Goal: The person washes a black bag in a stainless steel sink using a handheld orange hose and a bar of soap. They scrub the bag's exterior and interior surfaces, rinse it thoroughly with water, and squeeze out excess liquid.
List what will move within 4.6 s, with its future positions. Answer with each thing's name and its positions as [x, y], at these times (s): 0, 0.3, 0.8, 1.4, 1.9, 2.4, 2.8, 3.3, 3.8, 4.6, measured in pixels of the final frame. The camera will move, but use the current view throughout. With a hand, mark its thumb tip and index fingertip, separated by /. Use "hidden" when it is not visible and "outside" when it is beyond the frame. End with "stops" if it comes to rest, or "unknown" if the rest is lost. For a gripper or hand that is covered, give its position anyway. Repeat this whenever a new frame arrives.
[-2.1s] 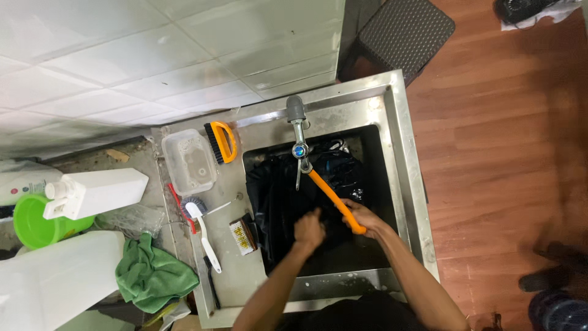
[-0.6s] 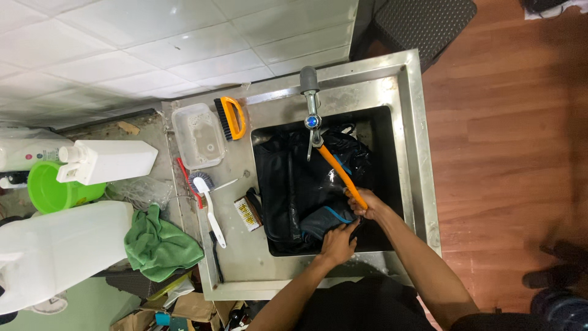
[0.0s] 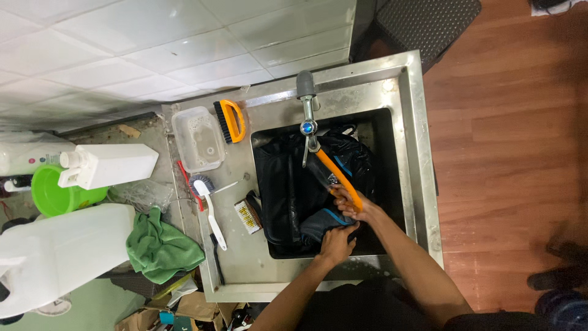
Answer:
black bag: [308, 190] [308, 192] [315, 190] [309, 176] [316, 175] [318, 175] [324, 176] [319, 184] [319, 194] [321, 186]
orange hose: [341, 177] [335, 176] [350, 181] [346, 202] [359, 201] [358, 187] [363, 189] [359, 191] [357, 190] [361, 183]
left hand: [355, 238]/[359, 223] [355, 237]/[357, 229] [304, 184]/[304, 175] [365, 171]/[368, 142] [362, 155]/[367, 144] [326, 160]/[340, 153] [293, 183]/[308, 178] [304, 222]/[306, 214] [334, 196]/[300, 176] [276, 142]/[269, 139]
right hand: [335, 191]/[333, 186] [336, 181]/[329, 180] [367, 200]/[361, 196] [374, 218]/[379, 211] [386, 225]/[384, 214] [381, 229]/[387, 228] [385, 231]/[378, 215] [360, 226]/[351, 213] [345, 218]/[338, 203] [384, 210]/[379, 196]

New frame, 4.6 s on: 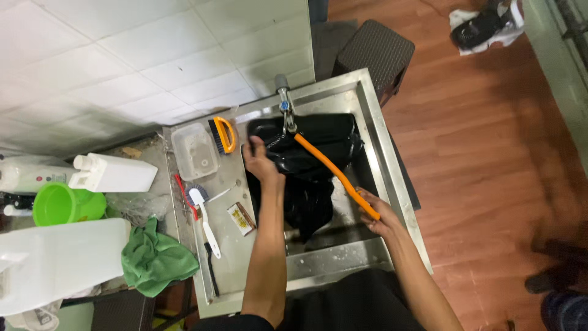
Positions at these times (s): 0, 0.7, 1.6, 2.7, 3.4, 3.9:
black bag: [303, 170] [308, 198] [310, 183] [316, 194] [305, 201] [307, 202]
orange hose: [339, 175] [339, 177] [343, 172] [327, 179] [335, 168] [333, 165]
left hand: [262, 132]/[256, 134] [290, 239]/[262, 227] [288, 171]/[280, 167] [318, 221]/[315, 204] [314, 233]/[317, 219] [323, 241]/[327, 223]
right hand: [361, 194]/[356, 186] [359, 210]/[356, 209] [365, 197]/[358, 189] [351, 209]/[347, 202] [358, 191]/[351, 190] [358, 191]/[355, 190]

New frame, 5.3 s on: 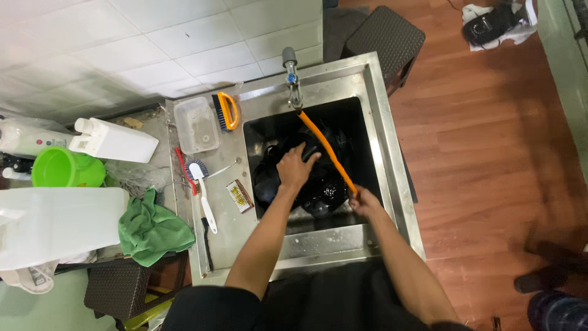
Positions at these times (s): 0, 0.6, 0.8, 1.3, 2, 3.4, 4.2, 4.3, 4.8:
black bag: [303, 177] [315, 174] [309, 173] [321, 172] [300, 178] [249, 156] [247, 144] [254, 149] [281, 161]
orange hose: [331, 153] [320, 136] stops
small block brush with yellow label: [240, 196] [240, 196] [240, 196] [240, 196] [334, 162] [362, 214] [371, 224] [370, 228] [382, 231]
chrome faucet lever: [290, 96] [296, 91] [288, 87] [279, 79] stops
left hand: [319, 154]/[304, 144] [334, 190]/[315, 171] [335, 193]/[314, 174] [342, 201]/[327, 188] [292, 166]/[286, 175] [170, 93]/[174, 145] [170, 84]/[173, 129] [183, 96]/[188, 133] [228, 134]/[238, 167]
right hand: [352, 187]/[351, 189] [293, 99]/[286, 90] [284, 89]/[293, 88] [234, 177]/[235, 169] [320, 167]/[328, 150] [364, 202]/[364, 197] [372, 225]/[371, 220] [373, 222]/[371, 219] [350, 197]/[340, 207]

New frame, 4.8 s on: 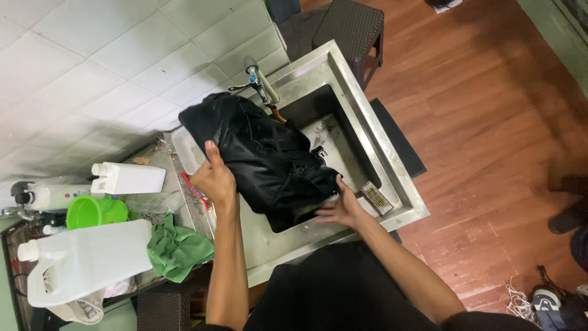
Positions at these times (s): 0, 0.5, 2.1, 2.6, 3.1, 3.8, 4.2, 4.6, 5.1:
black bag: [262, 156] [279, 201] [297, 226] [292, 217] [298, 186] [287, 187] [280, 187] [286, 190] [285, 184]
small block brush with yellow label: [376, 198] [376, 198] [376, 198] [376, 198] [376, 198] [376, 198] [374, 198] [372, 197] [326, 178]
left hand: [210, 144]/[227, 171] [208, 217]/[229, 237] unknown
right hand: [334, 174]/[334, 188] [339, 164]/[347, 164] [318, 170]/[336, 152] [324, 162]/[318, 154] [299, 171]/[299, 162] [295, 174]/[292, 165] [341, 154]/[338, 146] [370, 205]/[378, 184] [314, 181]/[325, 174]

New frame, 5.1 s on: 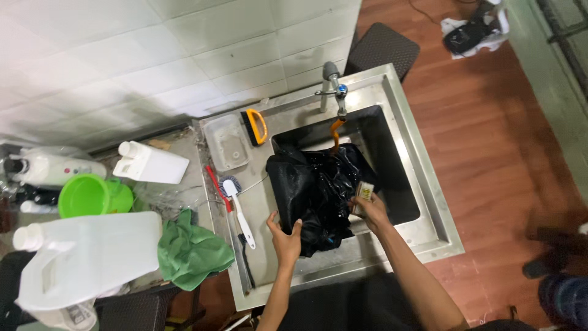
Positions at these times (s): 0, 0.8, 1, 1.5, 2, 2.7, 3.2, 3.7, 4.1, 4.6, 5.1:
orange hose: [334, 133] [334, 133] [334, 133] [323, 153] [315, 181] [314, 181] [311, 179] [314, 178] [320, 179] [333, 163] [336, 152]
small block brush with yellow label: [363, 196] [340, 190] [339, 170] [336, 173] [353, 181] [369, 186] [364, 195] [364, 194] [371, 186] [387, 192] [385, 187]
chrome faucet lever: [326, 93] [333, 98] [343, 110] [351, 107] [351, 107] [351, 107] [351, 107] [351, 107] [351, 107] [351, 107] [357, 105]
left hand: [299, 219]/[274, 211] [340, 110]/[335, 116] [317, 134]/[328, 126] [334, 146]/[336, 153] [331, 182]/[331, 185] [330, 190]/[331, 190] [327, 187]/[326, 187] [331, 186]/[331, 186] [338, 189]/[337, 189] [347, 176]/[340, 176] [360, 109]/[343, 90]
right hand: [349, 197]/[357, 191] [344, 184]/[338, 188] [344, 167]/[342, 169] [338, 173]/[335, 174] [358, 181]/[357, 181] [373, 186]/[370, 184] [368, 196]/[363, 192] [368, 195]/[362, 191] [375, 186]/[371, 182] [381, 195]/[390, 177] [381, 200]/[378, 175]

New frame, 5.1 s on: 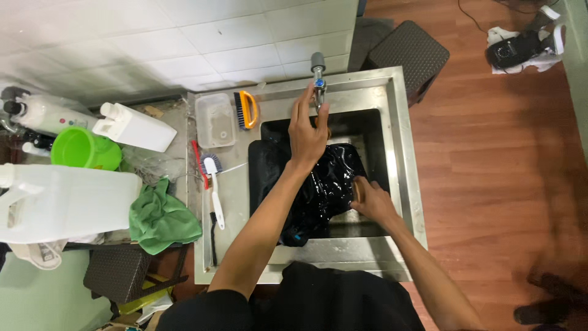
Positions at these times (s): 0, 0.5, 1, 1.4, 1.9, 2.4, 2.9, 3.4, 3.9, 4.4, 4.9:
black bag: [311, 188] [311, 188] [299, 187] [298, 186] [295, 182] [297, 191] [302, 188] [309, 190] [311, 181] [310, 188] [306, 190]
orange hose: [320, 147] [323, 134] stops
small block brush with yellow label: [356, 192] [368, 170] [350, 202] [232, 121] [230, 125] [233, 116] [277, 174] [281, 153] [275, 193] [285, 220] [290, 212]
chrome faucet lever: [318, 100] [301, 83] stops
left hand: [323, 105]/[311, 82] [305, 87]/[302, 70] [282, 206]/[265, 178] [279, 218]/[265, 190] [272, 221]/[268, 191] [280, 221]/[258, 201] [276, 220]/[253, 204] [282, 223]/[262, 220] [280, 218]/[260, 220] [284, 231]/[259, 223] [271, 229]/[260, 216]
right hand: [350, 204]/[354, 179] [354, 184]/[368, 173] [341, 207]/[358, 190] [225, 130]/[232, 99] [229, 131]/[229, 115] [216, 123]/[231, 100] [282, 189]/[274, 171] [284, 165]/[276, 144] [283, 202]/[267, 198] [301, 229]/[277, 221] [293, 217]/[285, 203]

